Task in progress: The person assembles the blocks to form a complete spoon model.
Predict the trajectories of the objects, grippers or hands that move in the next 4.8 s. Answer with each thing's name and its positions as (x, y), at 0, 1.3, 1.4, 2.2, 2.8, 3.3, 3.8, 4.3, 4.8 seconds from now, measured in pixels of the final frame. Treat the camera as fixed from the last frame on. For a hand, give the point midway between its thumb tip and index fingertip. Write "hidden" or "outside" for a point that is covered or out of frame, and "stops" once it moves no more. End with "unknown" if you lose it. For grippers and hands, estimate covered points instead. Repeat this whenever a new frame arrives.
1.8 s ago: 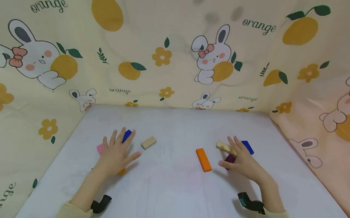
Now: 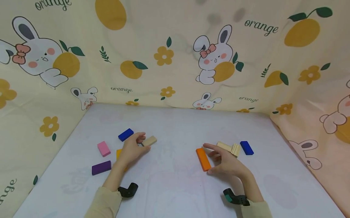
short plain wooden block: (149, 142) (150, 142) (150, 142) (167, 142) (171, 143) (172, 143) (176, 145) stops
long orange block: (203, 159) (203, 161) (203, 162) (197, 165) (187, 166) (180, 164) (179, 163) stops
left hand: (151, 140) (152, 142) (152, 142) (168, 142) (171, 142) (172, 141) (175, 144) stops
right hand: (208, 158) (206, 160) (206, 160) (198, 163) (188, 164) (182, 163) (182, 162) stops

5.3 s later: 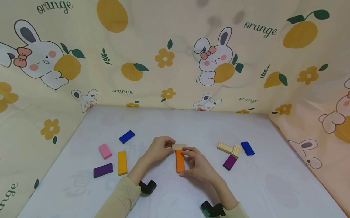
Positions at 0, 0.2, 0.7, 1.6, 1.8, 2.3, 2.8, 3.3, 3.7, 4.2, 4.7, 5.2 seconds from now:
short purple block: (230, 162) (230, 162) (230, 162) (230, 162) (230, 162) (230, 162) (230, 162) (230, 162) (230, 162) (229, 163) (227, 164) (222, 168)
left hand: (178, 146) (178, 146) (178, 146) (182, 152) stops
right hand: (183, 162) (183, 162) (183, 162) (183, 162) (183, 162) (187, 159) (228, 158) (238, 163) (236, 164) (234, 163) (232, 164) (228, 167)

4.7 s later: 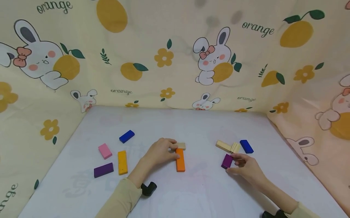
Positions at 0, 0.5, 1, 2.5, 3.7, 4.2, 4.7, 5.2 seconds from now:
short purple block: (227, 161) (223, 165) (208, 171) (183, 181) stops
right hand: (231, 162) (227, 165) (212, 172) (188, 181) (187, 179) (187, 179) (187, 180) (224, 150)

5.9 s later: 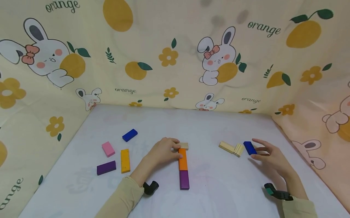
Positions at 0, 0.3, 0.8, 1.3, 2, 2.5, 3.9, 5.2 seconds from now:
blue block: (250, 148) (249, 148) (249, 148) (249, 148) (249, 148) (250, 148) (201, 182) (186, 199)
right hand: (255, 146) (253, 147) (253, 147) (252, 149) (252, 149) (253, 148) (206, 181) (190, 196)

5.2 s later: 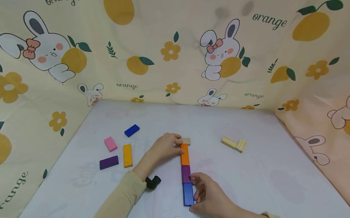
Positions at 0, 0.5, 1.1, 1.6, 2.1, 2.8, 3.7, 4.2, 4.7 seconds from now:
left hand: (187, 146) (187, 146) (187, 147) (187, 147) (187, 147) (187, 147) (187, 147) (186, 146) (139, 145)
right hand: (192, 191) (191, 191) (191, 195) (194, 181) (190, 173) stops

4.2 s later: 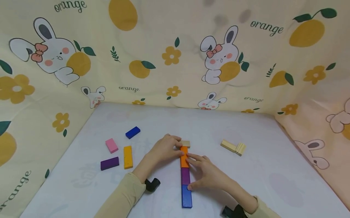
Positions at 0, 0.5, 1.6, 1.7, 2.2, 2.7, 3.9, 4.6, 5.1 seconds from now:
long yellow block: (128, 157) (128, 157) (137, 160) (137, 160) (137, 161) (138, 159) (139, 153) (168, 134) (178, 132)
left hand: (186, 148) (140, 146) (136, 156) (136, 157) (136, 157) (135, 157) (137, 153) (166, 136) (177, 134)

